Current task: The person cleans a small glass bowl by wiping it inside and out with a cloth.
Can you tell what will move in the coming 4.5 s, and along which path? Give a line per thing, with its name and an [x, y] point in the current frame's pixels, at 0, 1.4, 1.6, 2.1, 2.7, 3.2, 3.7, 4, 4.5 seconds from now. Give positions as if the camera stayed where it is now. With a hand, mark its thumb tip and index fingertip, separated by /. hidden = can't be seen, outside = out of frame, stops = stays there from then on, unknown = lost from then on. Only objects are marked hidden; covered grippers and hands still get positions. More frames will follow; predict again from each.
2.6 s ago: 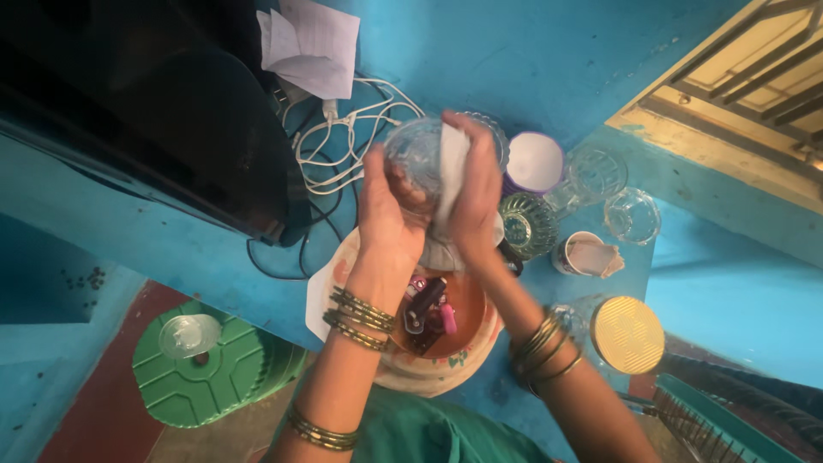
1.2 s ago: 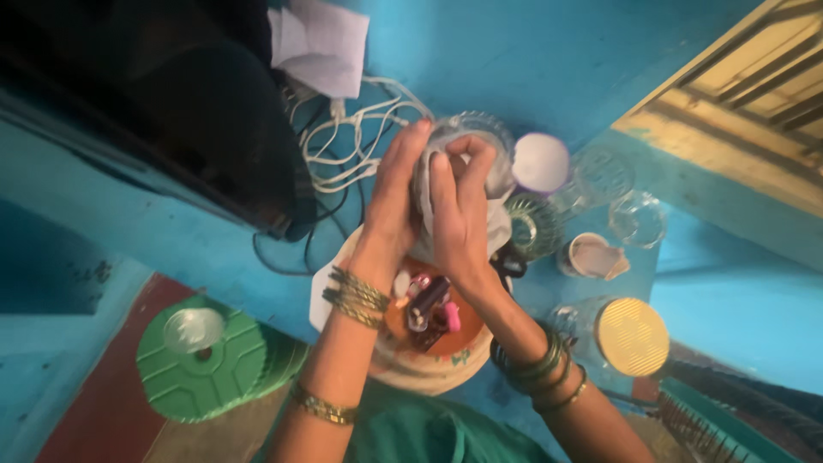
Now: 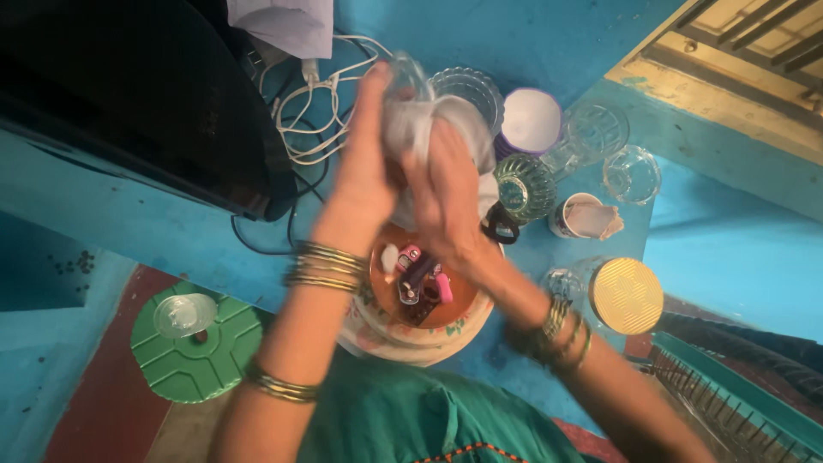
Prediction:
small clear glass bowl: [406, 109] [413, 126] [415, 116] [431, 133] [432, 131] [404, 123] [415, 138] [412, 133] [405, 130]
white wiping cloth: [444, 141] [441, 158] [445, 152] [457, 163] [445, 166] [420, 162] [434, 180] [426, 159] [418, 163]
left hand: [387, 79]/[421, 93] [386, 78]/[417, 95] [392, 79]/[420, 84] [427, 97]/[450, 109] [415, 77]/[446, 110] [378, 71]/[417, 95] [386, 84]/[424, 106] [383, 80]/[428, 115] [381, 92]/[416, 110]
right hand: [384, 175]/[400, 137] [394, 161]/[397, 130] [381, 182]/[392, 139] [402, 196]/[412, 149] [404, 172]/[418, 131] [388, 216]/[399, 165] [371, 203]/[395, 189] [377, 207]/[399, 181] [384, 200]/[402, 163]

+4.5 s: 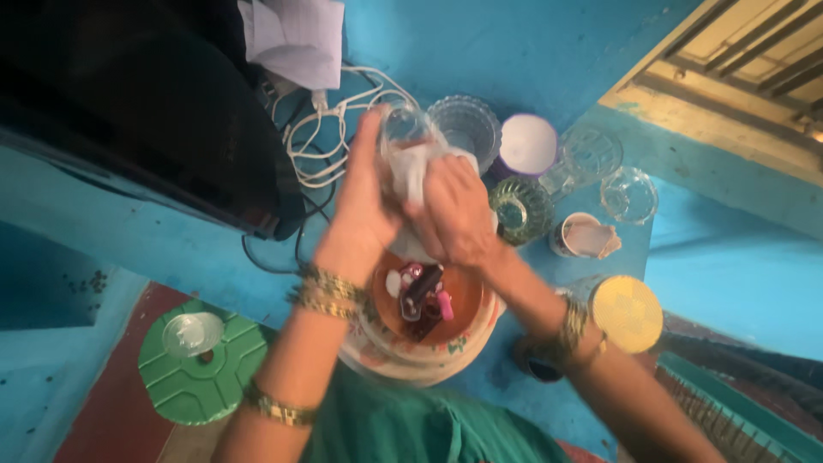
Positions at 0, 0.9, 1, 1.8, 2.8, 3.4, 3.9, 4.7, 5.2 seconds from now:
small clear glass bowl: [410, 154] [415, 147] [415, 142] [412, 140] [424, 168] [425, 138] [419, 138] [427, 151] [412, 152]
white wiping cloth: [422, 186] [425, 186] [447, 204] [445, 217] [423, 212] [427, 203] [442, 210] [437, 198] [450, 212]
left hand: [387, 119]/[420, 135] [384, 112]/[423, 130] [380, 108]/[417, 124] [383, 114]/[413, 127] [395, 120]/[420, 136] [397, 110]/[432, 128] [383, 107]/[419, 124] [391, 107]/[433, 129] [381, 107]/[397, 123]
right hand: [389, 221]/[406, 186] [394, 208]/[409, 186] [404, 175]/[410, 165] [409, 169]/[417, 171] [405, 199]/[416, 190] [407, 192]/[409, 174] [407, 170]/[415, 176] [403, 217]/[413, 211] [404, 186]/[414, 181]

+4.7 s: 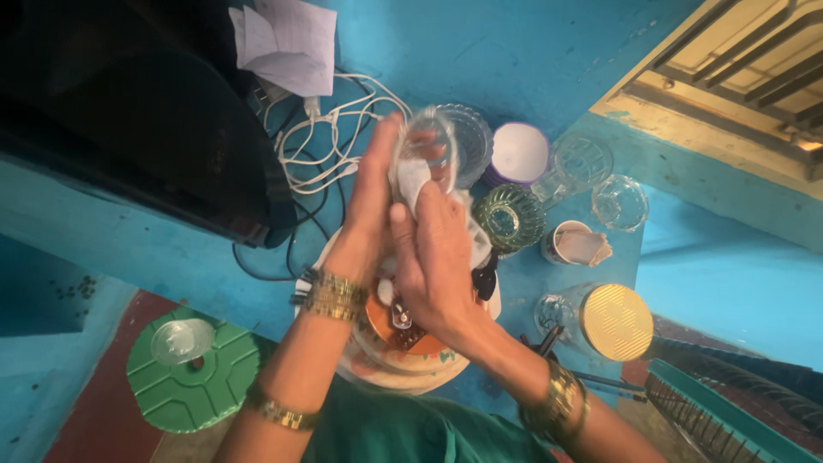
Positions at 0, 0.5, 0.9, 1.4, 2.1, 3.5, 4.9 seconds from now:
small clear glass bowl: [422, 159] [406, 160] [414, 162] [414, 162] [426, 170] [405, 146] [404, 170]
white wiping cloth: [431, 206] [443, 219] [439, 224] [434, 228] [424, 240] [422, 254] [422, 213]
left hand: [386, 117]/[427, 139] [377, 117]/[392, 132] [398, 119]/[413, 131] [397, 116]/[412, 129] [419, 125]/[434, 141] [368, 116]/[401, 124] [364, 124]/[405, 133]
right hand: [397, 223]/[407, 218] [399, 193]/[409, 188] [408, 179]/[412, 173] [404, 187]/[407, 178] [400, 244]/[408, 207] [390, 182]/[403, 188] [384, 227]/[384, 163]

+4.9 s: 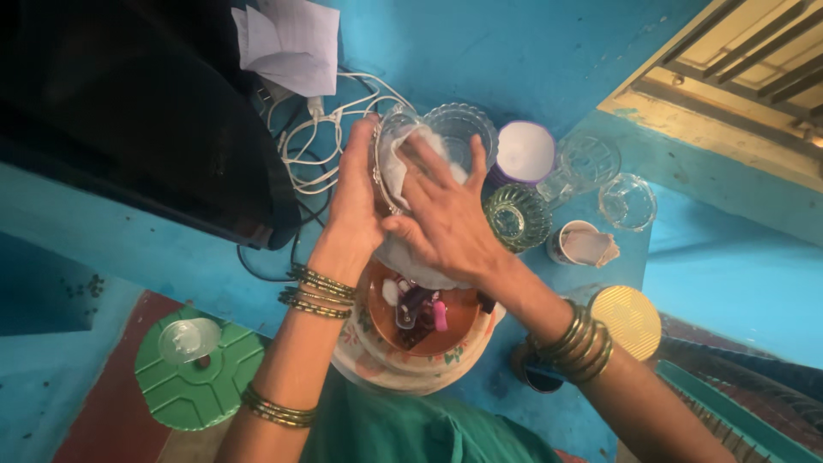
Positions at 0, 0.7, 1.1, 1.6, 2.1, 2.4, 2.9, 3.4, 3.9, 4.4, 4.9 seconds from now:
small clear glass bowl: [404, 162] [390, 162] [392, 164] [389, 168] [393, 164] [393, 168] [388, 172] [397, 170] [402, 164] [400, 161] [403, 157]
white wiping cloth: [422, 206] [436, 217] [413, 219] [410, 231] [415, 234] [434, 220] [430, 223] [423, 228] [422, 232] stops
left hand: [362, 115]/[404, 125] [361, 123]/[378, 131] [359, 114]/[385, 123] [360, 113]/[377, 120] [356, 108]/[379, 123] [373, 116]/[388, 139] [353, 129]/[381, 141] [366, 122]/[394, 142] [368, 114]/[390, 129] [360, 109]/[394, 132] [368, 108]/[395, 132]
right hand: [383, 221]/[382, 156] [390, 185]/[399, 178] [405, 202]/[414, 188] [394, 213]/[416, 197] [401, 204]/[421, 194] [391, 183]/[405, 180] [385, 195]/[401, 194] [410, 200]/[416, 189] [412, 215]/[425, 201] [407, 226]/[425, 216] [410, 226]/[426, 214]

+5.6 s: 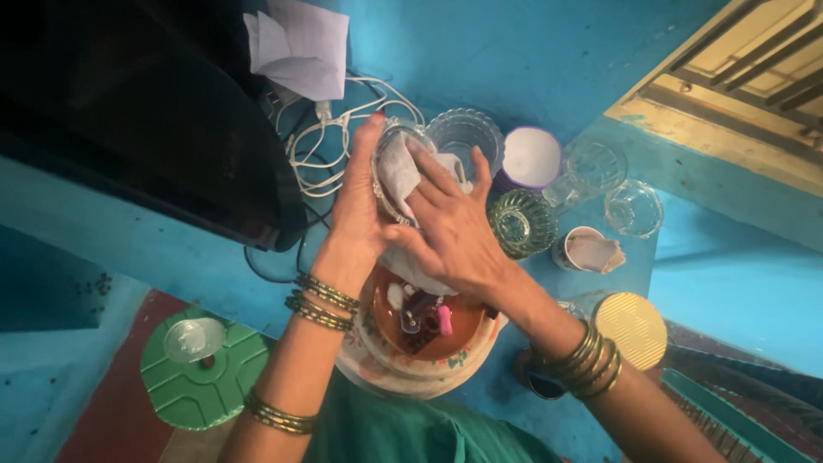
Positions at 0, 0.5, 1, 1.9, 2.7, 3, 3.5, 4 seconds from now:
small clear glass bowl: [405, 172] [437, 177] [416, 167] [428, 161] [417, 162] stops
white wiping cloth: [422, 212] [445, 252] [452, 219] [453, 232] [452, 246] [452, 236] [451, 235] [447, 250]
left hand: [368, 119]/[408, 140] [407, 127]/[417, 162] [397, 123]/[404, 158] [408, 128]/[416, 167] [392, 138]/[421, 158] [381, 138]/[411, 178] [378, 127]/[395, 158] [406, 128]/[427, 144]
right hand: [382, 234]/[385, 177] [469, 133]/[446, 156] [427, 164]/[435, 140] [431, 104]/[438, 136] [426, 124]/[418, 129] [441, 104]/[420, 129] [451, 100]/[429, 123] [408, 124]/[408, 99]

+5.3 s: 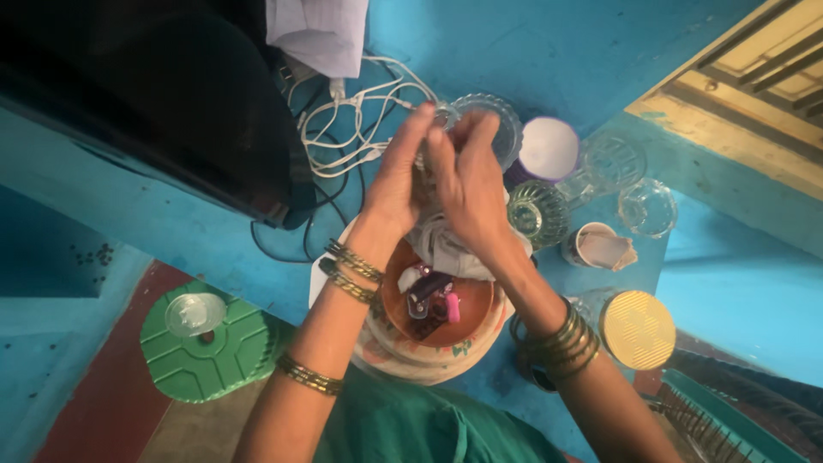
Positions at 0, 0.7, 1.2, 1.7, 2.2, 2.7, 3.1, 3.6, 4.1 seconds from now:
small clear glass bowl: [435, 154] [452, 133] [442, 137] [442, 144] [449, 150] [437, 162] [447, 148] [440, 142] [434, 150]
white wiping cloth: [453, 242] [466, 206] [452, 202] [464, 235] [468, 231] [469, 234] [483, 221] [467, 224] [449, 223]
left hand: [416, 111]/[439, 117] [441, 92]/[452, 96] [418, 89]/[443, 116] [430, 108]/[449, 121] [430, 104]/[448, 123] [413, 109]/[440, 126] [416, 99]/[455, 128] [406, 89]/[443, 117] [401, 102]/[442, 126]
right hand: [436, 134]/[456, 126] [442, 183]/[447, 147] [428, 203]/[435, 176] [428, 184]/[426, 172] [430, 184]/[433, 153] [430, 229]/[416, 159] [427, 211]/[456, 155] [427, 191]/[437, 165] [421, 213]/[423, 187]

